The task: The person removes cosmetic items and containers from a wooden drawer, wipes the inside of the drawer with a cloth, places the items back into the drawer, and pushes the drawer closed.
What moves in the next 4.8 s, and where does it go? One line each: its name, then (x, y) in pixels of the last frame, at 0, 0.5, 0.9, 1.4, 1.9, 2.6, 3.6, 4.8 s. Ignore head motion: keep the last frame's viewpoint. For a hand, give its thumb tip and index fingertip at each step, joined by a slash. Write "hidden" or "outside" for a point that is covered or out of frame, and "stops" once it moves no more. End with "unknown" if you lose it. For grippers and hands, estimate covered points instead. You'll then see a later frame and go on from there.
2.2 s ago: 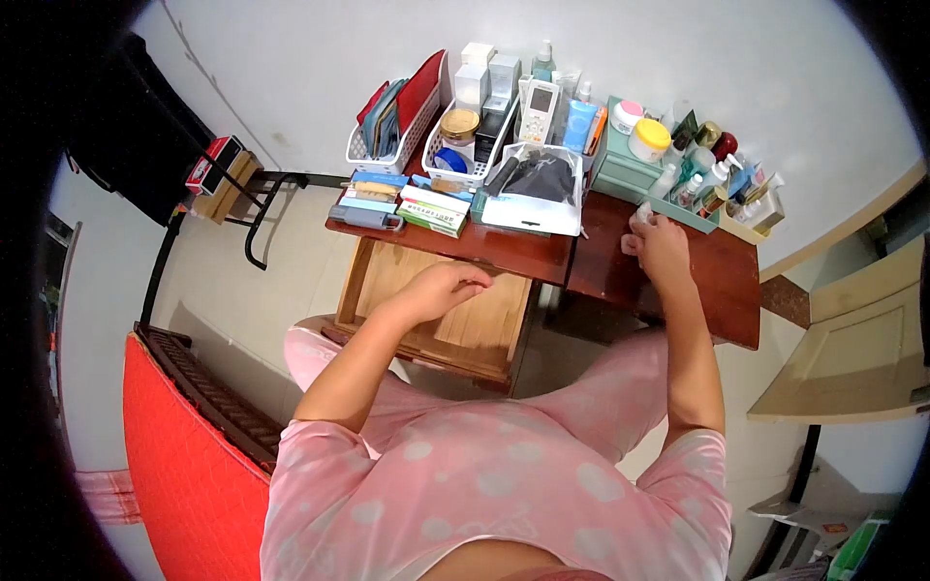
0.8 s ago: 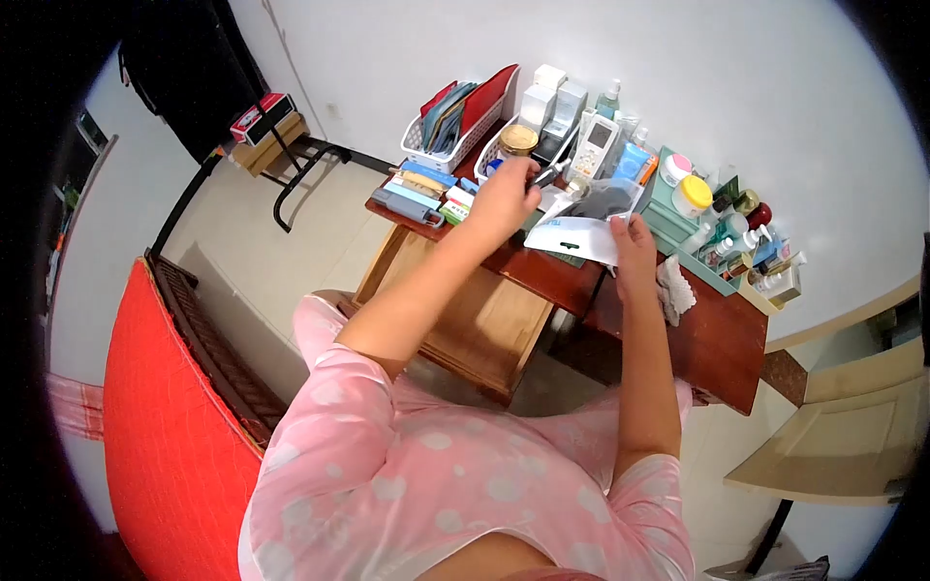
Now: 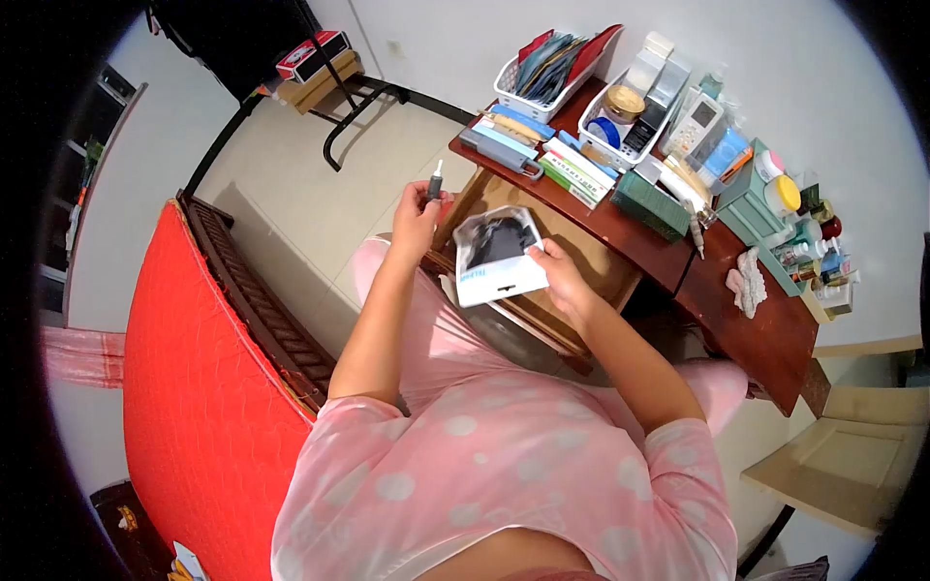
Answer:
white plastic pouch with black contents: (498, 254) (504, 229) (515, 209) stops
dark tube with white nozzle: (434, 183) (463, 206) (486, 200) (492, 242) (484, 252) (500, 262) stops
dark green box: (650, 206) (650, 206) (650, 206) (650, 206) (650, 206) (650, 206) (652, 243) (654, 247)
left hand: (437, 200)/(435, 187) (461, 217)/(459, 201) (476, 215)/(477, 199) (473, 239)/(479, 243) (468, 246)/(473, 252) (546, 218)/(552, 215) (639, 254)/(665, 227) (639, 258)/(662, 231)
right hand: (529, 247)/(524, 251) (521, 261)/(521, 253) (529, 235)/(536, 226) (537, 255)/(546, 235) (526, 272)/(519, 256) (583, 250)/(580, 244) (680, 218)/(686, 209) (704, 216)/(711, 196)

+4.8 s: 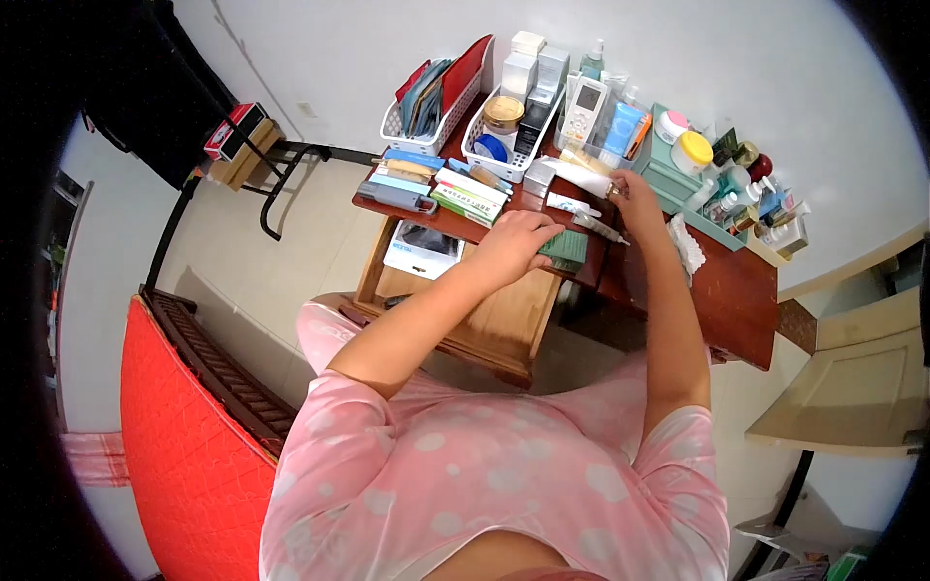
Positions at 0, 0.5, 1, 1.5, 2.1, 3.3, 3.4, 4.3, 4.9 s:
dark green box: (559, 247) (570, 247) (490, 311) (495, 324) (495, 330) (491, 337) stops
large white tube with gold cap: (586, 179) (601, 183) (534, 239) (502, 290) (486, 288) (493, 309) stops
small silver-white box: (539, 177) (539, 177) (539, 177) (539, 177) (539, 177) (539, 177) (539, 177) (546, 198) (526, 252)
left hand: (545, 262)/(561, 229) (556, 258)/(572, 227) (473, 327)/(492, 290) (482, 335)/(499, 307) (470, 335)/(486, 312) (528, 250)/(544, 233) (535, 218)/(557, 197) (525, 200)/(555, 174) (510, 266)/(532, 231)
right hand: (611, 199)/(615, 177) (635, 204)/(642, 184) (593, 259)/(602, 236) (533, 310)/(531, 300) (516, 306)/(510, 284) (578, 272)/(577, 265) (599, 246)/(599, 238) (598, 173)/(600, 167) (595, 169)/(595, 166)

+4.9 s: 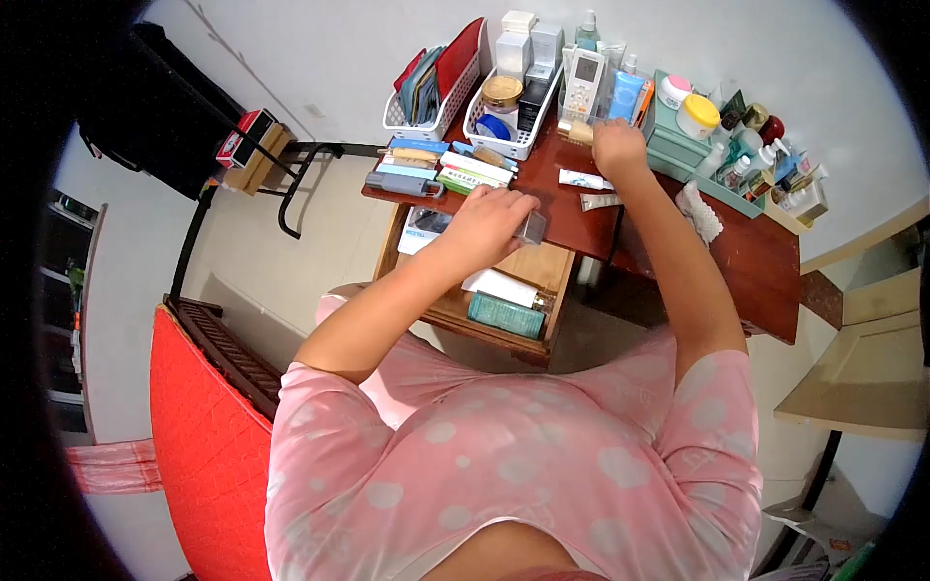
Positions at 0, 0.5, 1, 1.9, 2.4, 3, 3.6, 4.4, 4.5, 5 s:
small silver-white box: (530, 227) (487, 263) (458, 290) (467, 304) stops
beige cosmetic bottle with gold cap: (578, 132) (559, 242) (507, 264) (516, 266) (525, 272) stops
small white tube: (584, 180) (584, 180) (584, 180) (584, 180) (584, 180) (609, 136) (604, 169) (487, 248) (486, 248) (512, 241)
small taupe tube with pointed tip: (600, 200) (600, 200) (600, 200) (600, 200) (600, 200) (603, 191) (605, 199) (538, 269) (529, 276) (522, 256)
left hand: (517, 242)/(535, 205) (487, 281)/(489, 245) (446, 299)/(461, 274) (462, 303)/(469, 289) (507, 263)/(514, 252) (593, 143)/(601, 130) (585, 173)/(590, 159) (479, 259)/(477, 241) (476, 258)/(478, 240) (495, 246)/(508, 230)
right hand: (600, 140)/(600, 137) (571, 263)/(578, 246) (522, 278)/(525, 263) (540, 278)/(535, 266) (589, 244)/(583, 234) (613, 215)/(615, 192) (612, 214)/(618, 197) (555, 287)/(558, 271) (545, 292)/(547, 279) (542, 279)/(537, 266)

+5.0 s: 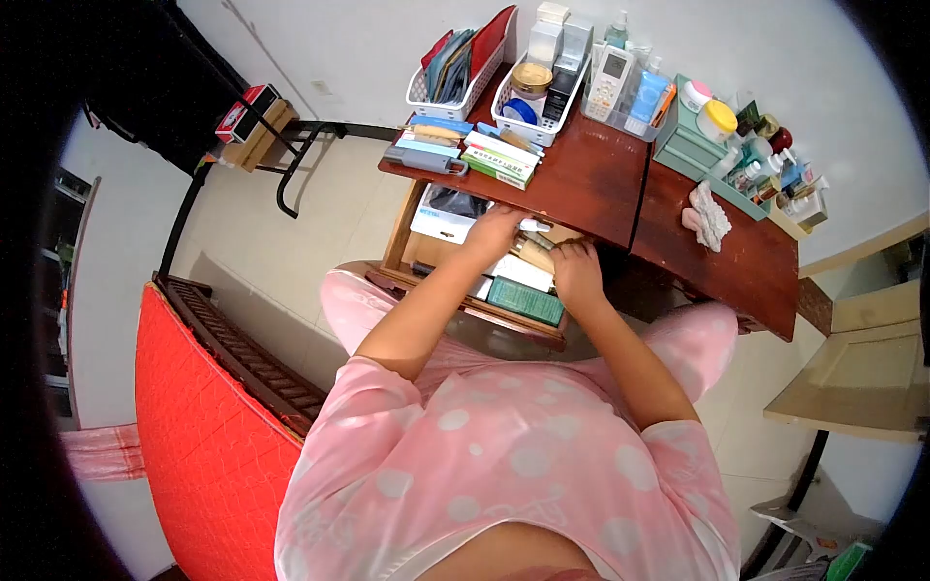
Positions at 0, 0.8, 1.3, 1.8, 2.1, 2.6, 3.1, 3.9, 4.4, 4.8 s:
dark tube with white nozzle: (424, 270) (424, 270) (424, 270) (424, 270) (424, 270) (424, 270) (424, 270) (426, 251) (427, 242) (425, 243)
small white tube: (532, 225) (553, 238) stops
green and white medicine box: (497, 166) (497, 166) (497, 166) (500, 169) (525, 193) (490, 214) (414, 231) (419, 246) (445, 273) (449, 279)
slim white stick: (503, 150) (503, 150) (503, 150) (503, 150) (503, 150) (503, 150) (483, 143) (442, 264) (447, 252) (448, 256)
left hand: (514, 229)/(527, 214) (543, 239)/(552, 224) (452, 206)/(456, 192) (475, 183)/(483, 166) (510, 199)/(524, 175) (479, 229)/(488, 201) (412, 248)/(411, 221) (412, 259)/(415, 235) (428, 277)/(444, 261) (438, 278)/(453, 271)
right hand: (559, 264)/(555, 251) (546, 273)/(549, 252) (520, 196)/(521, 175) (515, 189)/(520, 166) (531, 209)/(534, 184) (511, 169)/(511, 152) (498, 159)/(495, 143) (455, 266)/(455, 261) (457, 258)/(458, 248) (456, 257)/(456, 250)

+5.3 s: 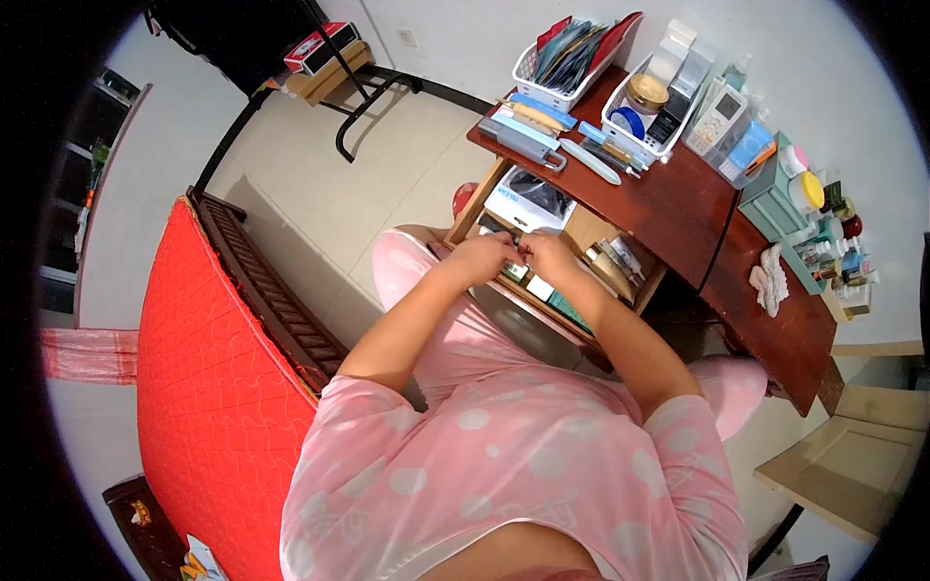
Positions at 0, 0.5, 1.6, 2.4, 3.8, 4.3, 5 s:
green and white medicine box: (513, 270) hidden (490, 251) hidden hidden hidden hidden
long gray case with loop: (520, 144) (520, 144) (532, 165) (510, 258) (503, 262) stops
pale blue rounded pen-shaped case: (590, 161) (590, 161) (585, 161) (545, 235) hidden hidden hidden
flat light blue box: (525, 131) (525, 131) (525, 131) (525, 131) (525, 131) (539, 143) (524, 170)
beige tapered tool: (535, 116) (535, 116) (535, 116) (535, 116) (535, 116) (535, 117) (544, 134)
left hand: (504, 265)/(522, 266) (501, 264)/(526, 267) (518, 172)/(534, 153) (494, 258)/(512, 245) (512, 169)/(518, 158) (520, 144)/(533, 128) (504, 176)/(518, 158)
right hand: (527, 253)/(525, 252) (541, 210)/(538, 206) (596, 183)/(608, 175) (562, 253)/(571, 246) (562, 185)/(558, 180) (564, 130)/(566, 128) (576, 164)/(585, 168)

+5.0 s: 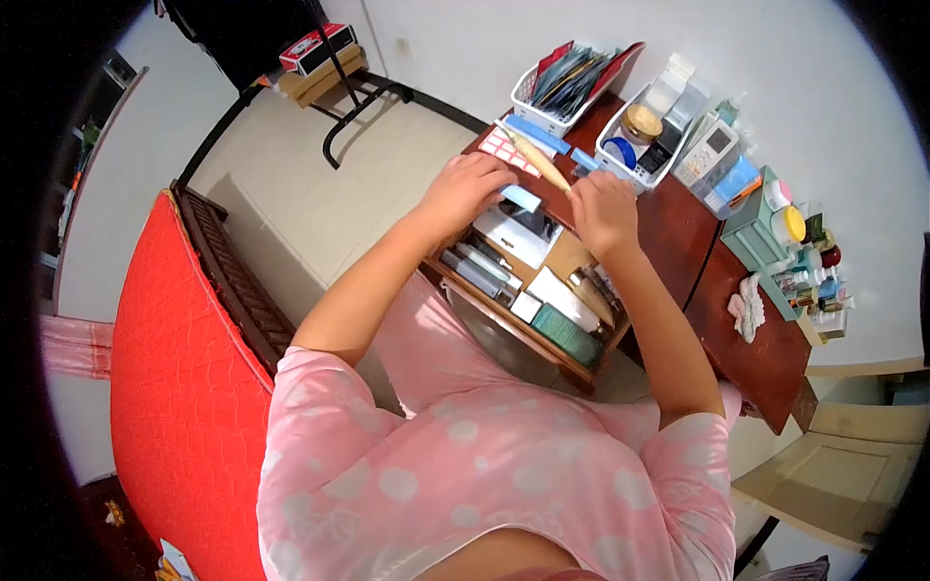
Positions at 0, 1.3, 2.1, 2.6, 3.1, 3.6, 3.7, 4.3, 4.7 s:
flat light blue box: (519, 196) (504, 269) hidden hidden hidden (495, 258) stops
beige tapered tool: (541, 161) (514, 258) hidden hidden hidden (506, 252) stops
long blue packet: (538, 134) (538, 134) (538, 134) (538, 134) (538, 134) (533, 131) (533, 132) (555, 153) (549, 125)
slim blue packet: (589, 163) (589, 163) (589, 163) (589, 163) (589, 163) (593, 169) (592, 166) (617, 189) (582, 139)
small dark gray tube: (599, 186) (599, 186) (599, 186) (606, 194) (589, 199) (573, 191) stops
left hand: (498, 200)/(514, 184) (493, 263)/(506, 247) (600, 200)/(609, 173) (602, 200)/(609, 165) (595, 208)/(597, 167) (544, 148)/(554, 130) (543, 147)/(554, 134) (547, 153)/(561, 143) (558, 146)/(574, 128)
right hand: (571, 193)/(579, 197) (532, 274)/(534, 271) (639, 209)/(648, 200) (624, 212)/(635, 195) (620, 211)/(625, 201) (625, 203)/(625, 194) (615, 196)/(613, 185) (579, 163)/(578, 152) (593, 149)/(593, 140)

